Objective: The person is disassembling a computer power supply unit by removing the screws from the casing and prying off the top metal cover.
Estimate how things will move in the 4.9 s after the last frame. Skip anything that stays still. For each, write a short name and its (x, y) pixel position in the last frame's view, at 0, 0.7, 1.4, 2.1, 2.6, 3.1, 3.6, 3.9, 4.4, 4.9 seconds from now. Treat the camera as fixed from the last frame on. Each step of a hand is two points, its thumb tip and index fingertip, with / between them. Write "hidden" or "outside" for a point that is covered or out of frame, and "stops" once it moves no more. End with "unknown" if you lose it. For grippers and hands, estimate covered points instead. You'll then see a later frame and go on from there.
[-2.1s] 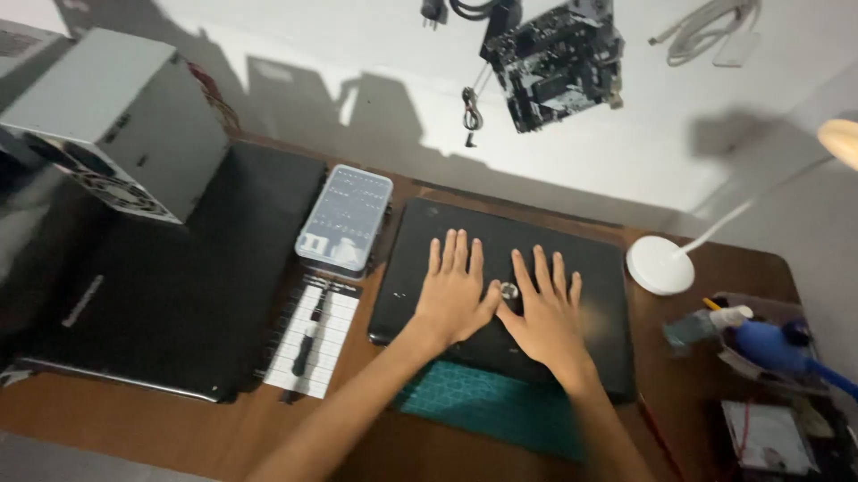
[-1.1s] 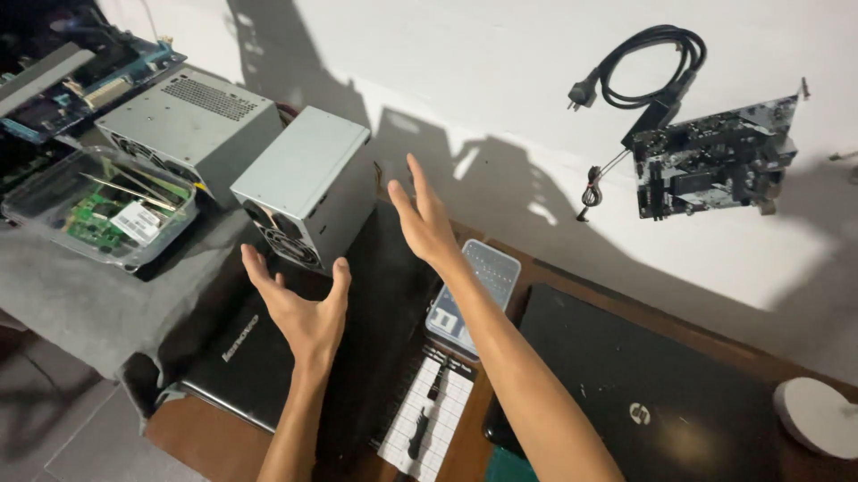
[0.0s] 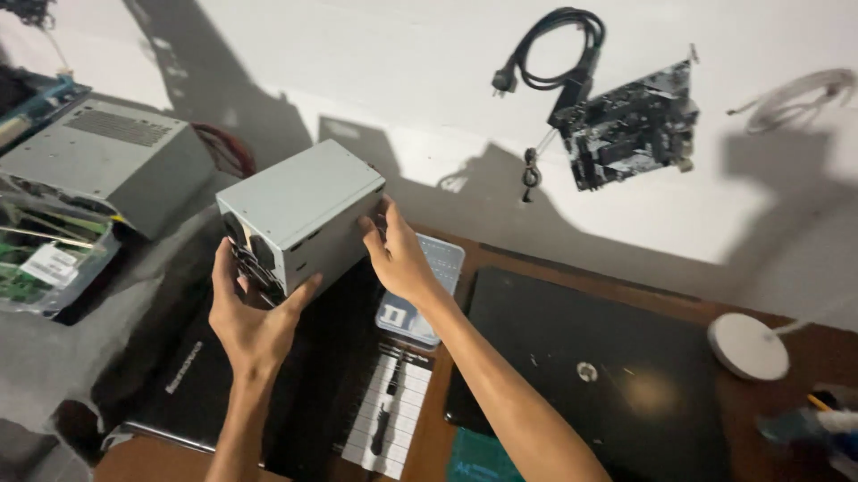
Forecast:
grey metal power supply unit: (300, 218) (392, 217) (600, 248) (615, 329) (631, 342) (620, 340) (642, 350) (640, 350) (621, 345) (623, 344)
left hand: (316, 282)/(225, 241) (406, 292)/(323, 246) (628, 344)/(518, 280) (656, 424)/(550, 351) (623, 447)/(577, 345) (612, 442)/(584, 313) (625, 338)/(601, 254) (635, 314)/(620, 259) (629, 303)/(620, 265) (668, 294)/(612, 295)
right hand: (361, 218)/(368, 185) (483, 219)/(481, 184) (700, 234)/(700, 203) (666, 285)/(641, 279) (677, 307)/(644, 283) (626, 348)/(628, 310) (745, 382)/(707, 293) (670, 395)/(698, 280) (673, 345)/(678, 280) (697, 355)/(649, 295)

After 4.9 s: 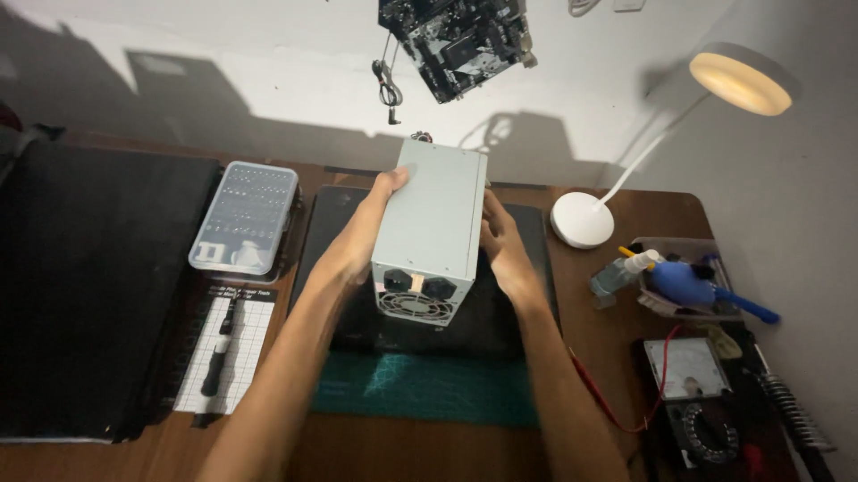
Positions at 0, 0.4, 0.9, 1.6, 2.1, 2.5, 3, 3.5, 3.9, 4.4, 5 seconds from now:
grey metal power supply unit: (430, 230) (387, 226) (382, 223) (463, 241) (462, 244) (463, 254) stops
black and white screwdriver: (217, 359) (217, 359) (217, 359) (217, 359) (217, 359) (217, 359) (217, 359) (217, 359) (219, 313) (218, 331) (350, 280)
left hand: (422, 157)/(420, 184) (353, 166)/(384, 174) (349, 158)/(382, 167) (454, 187)/(463, 172) (387, 198)/(403, 193) (393, 203)/(409, 197) (358, 229)/(352, 202) (248, 262)/(249, 244) (239, 329)/(229, 324) (218, 331)/(220, 332) (295, 242)/(309, 226)
right hand: (482, 221)/(459, 179) (416, 193)/(435, 172) (425, 196)/(439, 164) (504, 202)/(482, 199) (531, 208)/(520, 177) (513, 231)/(504, 202) (508, 214)/(515, 188) (321, 240)/(310, 204) (254, 309)/(246, 307) (241, 321)/(225, 319) (387, 229)/(356, 209)

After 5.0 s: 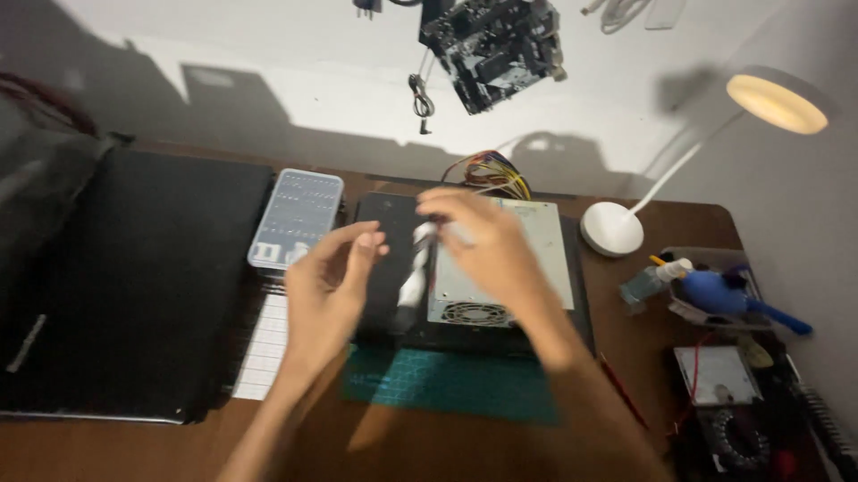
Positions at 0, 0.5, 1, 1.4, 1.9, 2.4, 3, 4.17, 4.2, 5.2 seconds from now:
grey metal power supply unit: (503, 262) (503, 262) (504, 251) (504, 251) (502, 249) (500, 248) (499, 249) (500, 252) (500, 253) (489, 248)
black and white screwdriver: (417, 274) (632, 208) (622, 224) (622, 228) (621, 232) (618, 244) (613, 236) (612, 245) (611, 245) (601, 249)
left hand: (371, 238)/(380, 224) (528, 281)/(506, 222) (526, 297)/(500, 245) (526, 298)/(499, 248) (512, 299)/(498, 245) (508, 299)/(496, 246) (508, 297)/(495, 244) (508, 300)/(495, 246) (508, 300)/(495, 246) (600, 261)/(626, 215)
right hand: (443, 229)/(420, 210) (593, 231)/(578, 240) (591, 262)/(580, 265) (592, 268)/(580, 271) (585, 271)/(570, 272) (575, 269)/(552, 262) (579, 272)/(567, 273) (564, 292)/(570, 257) (564, 289)/(570, 258) (567, 283)/(558, 288)

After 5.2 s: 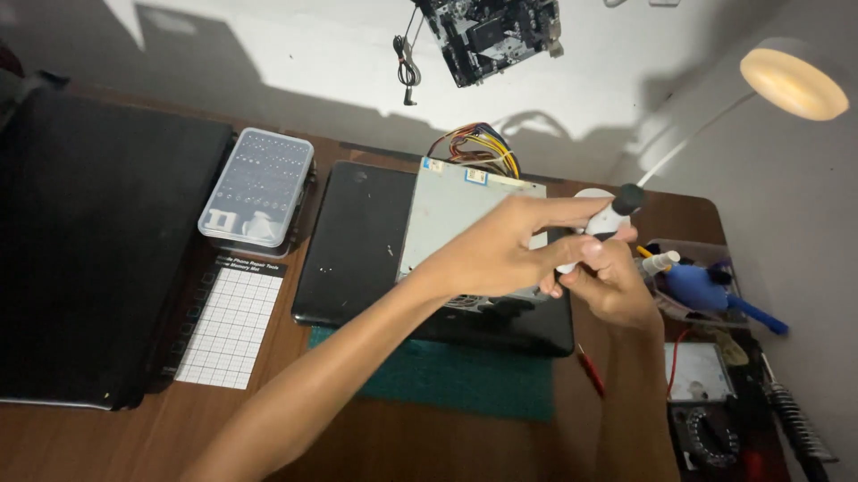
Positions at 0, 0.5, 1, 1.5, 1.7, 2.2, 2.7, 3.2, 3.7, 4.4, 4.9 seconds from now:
black and white screwdriver: (594, 234) (584, 214) (594, 241) (603, 226) (605, 226) (605, 230) (606, 242) (611, 239) (614, 236) (591, 225) (615, 236)
left hand: (592, 248)/(625, 197) (617, 232)/(607, 191) (597, 246)/(625, 206) (611, 242)/(627, 188) (613, 245)/(629, 190) (609, 250)/(627, 196) (607, 256)/(633, 222) (607, 254)/(630, 209) (630, 274)/(677, 221) (607, 237)/(594, 194) (607, 259)/(642, 203)
right hand: (552, 271)/(541, 276) (538, 268)/(558, 249) (565, 265)/(560, 255) (572, 258)/(570, 264) (568, 260)/(571, 252) (563, 271)/(576, 255) (567, 275)/(579, 264) (548, 276)/(562, 279) (548, 273)/(558, 283) (539, 294)/(552, 254) (570, 282)/(576, 233)

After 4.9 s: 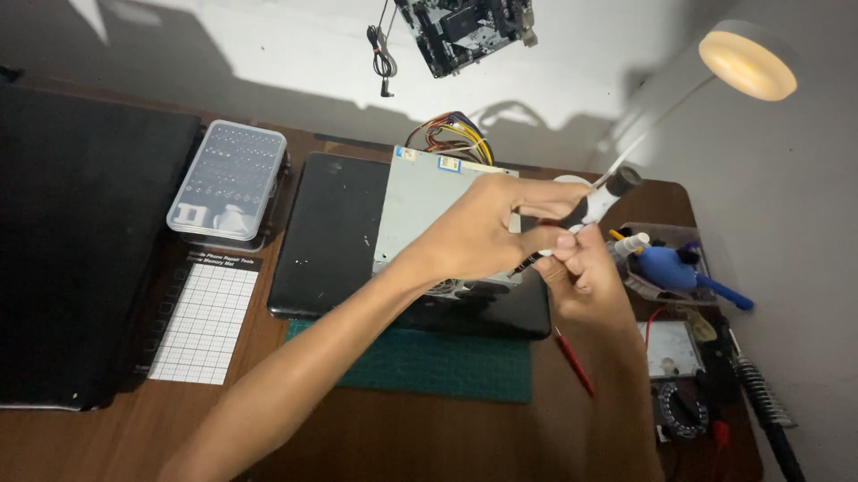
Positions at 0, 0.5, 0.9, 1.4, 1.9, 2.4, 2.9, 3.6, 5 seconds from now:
black and white screwdriver: (581, 217) (565, 214) (574, 215) (565, 205) (572, 205) (587, 207) (573, 204) (572, 202) (604, 195)
left hand: (573, 239)/(603, 183) (583, 252)/(576, 197) (590, 245)/(568, 209) (576, 232)/(571, 197) (559, 220)/(583, 186) (567, 226)/(588, 187) (579, 246)/(576, 195) (577, 229)/(599, 189) (532, 251)/(524, 195)
right hand: (540, 264)/(544, 216) (519, 245)/(525, 218) (513, 256)/(527, 234) (514, 264)/(529, 231) (532, 249)/(533, 226) (545, 250)/(543, 223) (540, 249)/(542, 227) (537, 251)/(544, 233) (548, 242)/(573, 224)

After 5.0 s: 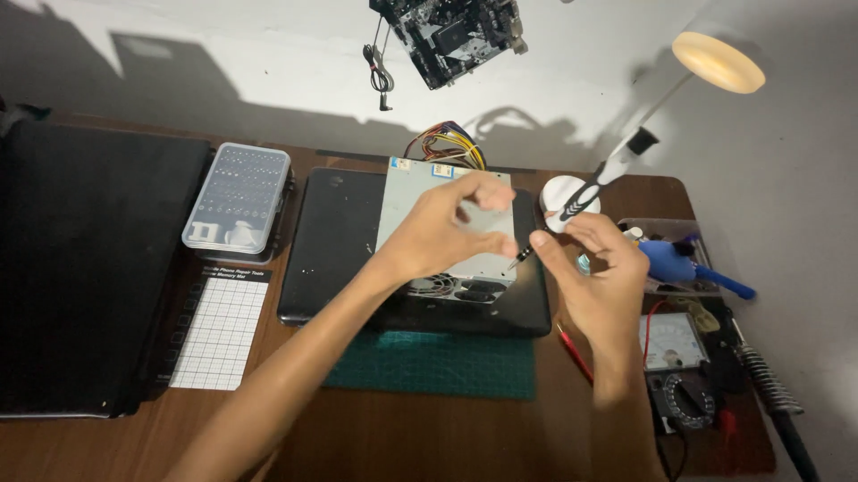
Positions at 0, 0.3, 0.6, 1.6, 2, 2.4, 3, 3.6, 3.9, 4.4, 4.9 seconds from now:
black and white screwdriver: (587, 194) (600, 194) (607, 186) (602, 184) (582, 179) (581, 180) (598, 158) (574, 166) (540, 167) (471, 118) (452, 99)
left hand: (520, 251)/(511, 199) (499, 303)/(500, 292) (507, 284)/(509, 292) (504, 341)/(518, 324) (456, 325)/(463, 318) (351, 258)/(349, 254) (358, 219)/(368, 210) (354, 191)/(364, 170) (355, 185)/(366, 170) (357, 158)/(369, 148) (391, 185)/(383, 153)
right hand: (538, 242)/(560, 224) (551, 232)/(570, 217) (552, 219)/(568, 204) (551, 216)/(567, 212) (537, 214)/(546, 210) (536, 208)/(544, 203) (558, 176)/(567, 170) (527, 188)/(536, 172) (495, 187)/(504, 170) (438, 157)/(447, 140) (416, 131)/(426, 122)

